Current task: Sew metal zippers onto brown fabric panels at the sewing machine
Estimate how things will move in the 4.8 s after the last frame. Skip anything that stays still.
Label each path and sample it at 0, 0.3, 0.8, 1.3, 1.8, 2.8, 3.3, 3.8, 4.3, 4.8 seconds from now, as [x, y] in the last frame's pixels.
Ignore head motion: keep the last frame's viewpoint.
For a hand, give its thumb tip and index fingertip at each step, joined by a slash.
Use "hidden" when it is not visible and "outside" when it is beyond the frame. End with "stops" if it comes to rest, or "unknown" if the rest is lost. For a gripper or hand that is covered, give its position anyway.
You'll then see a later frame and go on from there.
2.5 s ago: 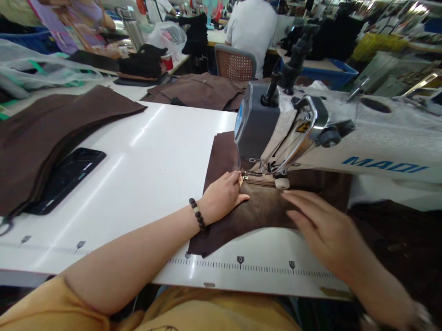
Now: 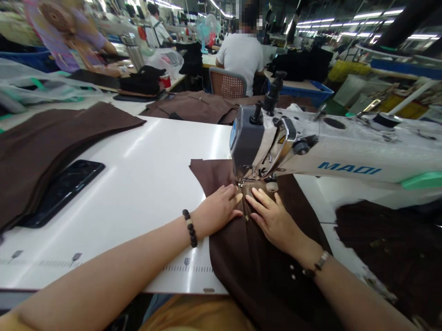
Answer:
brown fabric panel with zipper: [259, 244] [257, 243] [256, 242] [265, 253] [266, 266] [280, 243] [277, 243] [263, 265] [260, 255] [258, 268]
left hand: [242, 214]/[241, 196] [241, 215]/[242, 197] [240, 215]/[242, 200] [215, 304]/[239, 268] [227, 285]/[249, 272] [257, 300]/[258, 286] [256, 304]/[246, 300] [232, 285]/[224, 288] [245, 314]/[247, 259] [249, 303]/[247, 260]
right hand: [255, 211]/[246, 196] [254, 213]/[246, 198] [255, 210]/[245, 201] [250, 209]/[244, 219] [271, 251]/[259, 241] [304, 296]/[281, 268] [295, 295]/[277, 270] outside/[250, 287] [273, 318]/[250, 304] [261, 250]/[249, 229]

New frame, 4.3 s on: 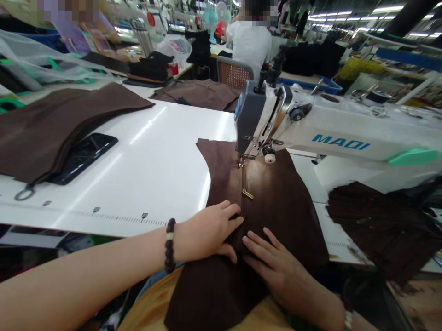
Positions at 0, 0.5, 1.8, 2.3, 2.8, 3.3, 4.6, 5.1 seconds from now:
brown fabric panel with zipper: [254, 221] [251, 230] [250, 212] [249, 207] [246, 206] [247, 206] [247, 183] [246, 177]
left hand: [238, 262]/[242, 222] [241, 257]/[242, 225] [241, 230]/[243, 212] [239, 213]/[241, 197] [240, 221]/[239, 197] [240, 219]/[242, 198] [237, 187]/[243, 176] [237, 179]/[240, 172]
right hand: [261, 268]/[242, 258] [255, 215]/[246, 197] [247, 191]/[243, 178] [244, 175]/[242, 165] [248, 198]/[244, 181] [249, 193]/[245, 177] [250, 170]/[247, 176] [251, 167]/[248, 173]

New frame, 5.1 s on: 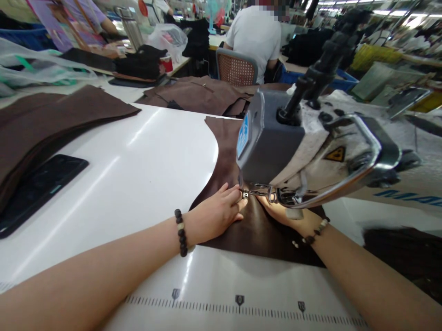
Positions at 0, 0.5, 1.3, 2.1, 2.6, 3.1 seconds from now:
brown fabric panel with zipper: [254, 210] [260, 224] [290, 245] stops
left hand: [243, 216]/[246, 204] [235, 208]/[240, 199] [253, 230]/[242, 202] [253, 232]/[243, 202] [251, 230]/[243, 199] [251, 226]/[242, 198]

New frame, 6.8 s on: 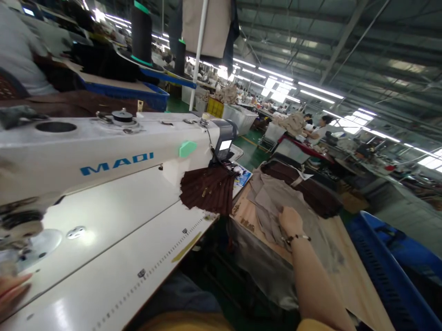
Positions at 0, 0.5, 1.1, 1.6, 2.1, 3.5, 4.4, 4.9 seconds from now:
beige fabric piece: [276, 202] [275, 199] [158, 219] [122, 241] [126, 242] [109, 282] [82, 289] [80, 284]
right hand: [279, 213]/[282, 213] [277, 207]/[281, 210] [164, 250]/[157, 255] [129, 260]/[137, 265] [132, 259]/[142, 264] [59, 310]/[19, 302] [45, 296]/[16, 285] outside

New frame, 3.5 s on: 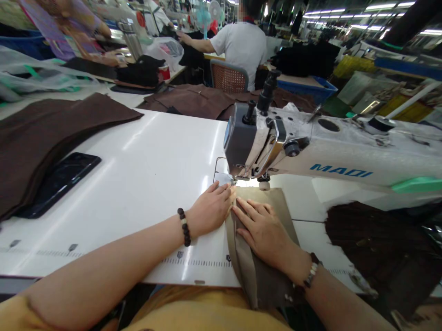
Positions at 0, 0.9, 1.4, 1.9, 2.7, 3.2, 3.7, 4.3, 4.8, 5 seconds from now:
beige fabric piece: [264, 241] [256, 233] [260, 231] [258, 228] [253, 228] [255, 229] [257, 230] [263, 228] stops
brown metal zipper strip: hidden hidden hidden hidden [369, 235] [374, 235] [377, 239] [431, 244] [237, 223] [235, 226]
left hand: [231, 206]/[237, 199] [231, 296]/[241, 288] [229, 268]/[236, 265] [229, 256]/[240, 245] [223, 252]/[237, 240] unknown
right hand: [241, 229]/[232, 208] [239, 215]/[232, 197] [238, 303]/[223, 273] [367, 255]/[355, 246] [353, 246]/[341, 238] [354, 248]/[346, 245] [354, 247]/[346, 245] [431, 252]/[420, 239] [242, 241]/[234, 241] [242, 231]/[231, 227]

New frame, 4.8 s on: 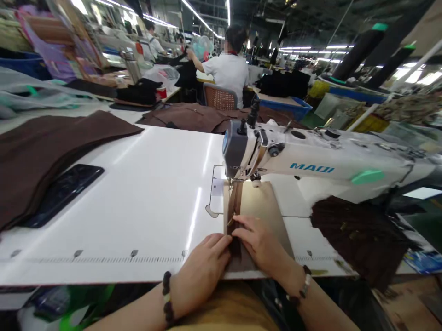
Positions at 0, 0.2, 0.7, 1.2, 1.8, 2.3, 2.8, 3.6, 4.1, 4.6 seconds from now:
beige fabric piece: [262, 221] [260, 222] [260, 232] [262, 243] [261, 243] [262, 236] [261, 232] hidden hidden [258, 203]
brown metal zipper strip: [235, 221] [235, 223] [237, 229] [236, 243] [237, 246] [239, 238] [238, 237] hidden hidden [234, 213]
plain brown fabric panel: [47, 149] [47, 149] [47, 149] [47, 149] [47, 149] [47, 149] [47, 149] outside outside hidden
left hand: [229, 255]/[231, 259] [230, 260]/[230, 262] [234, 267]/[231, 273] [234, 297]/[223, 304] [230, 212]/[232, 206] [232, 210]/[235, 198] [229, 209]/[231, 198] [30, 173]/[14, 174] outside/[7, 121] unknown
right hand: [241, 235]/[234, 237] [241, 226]/[231, 224] [238, 214]/[234, 199] [240, 227]/[232, 211] [240, 228]/[231, 210] [242, 219]/[232, 204] [241, 218]/[233, 202] unknown

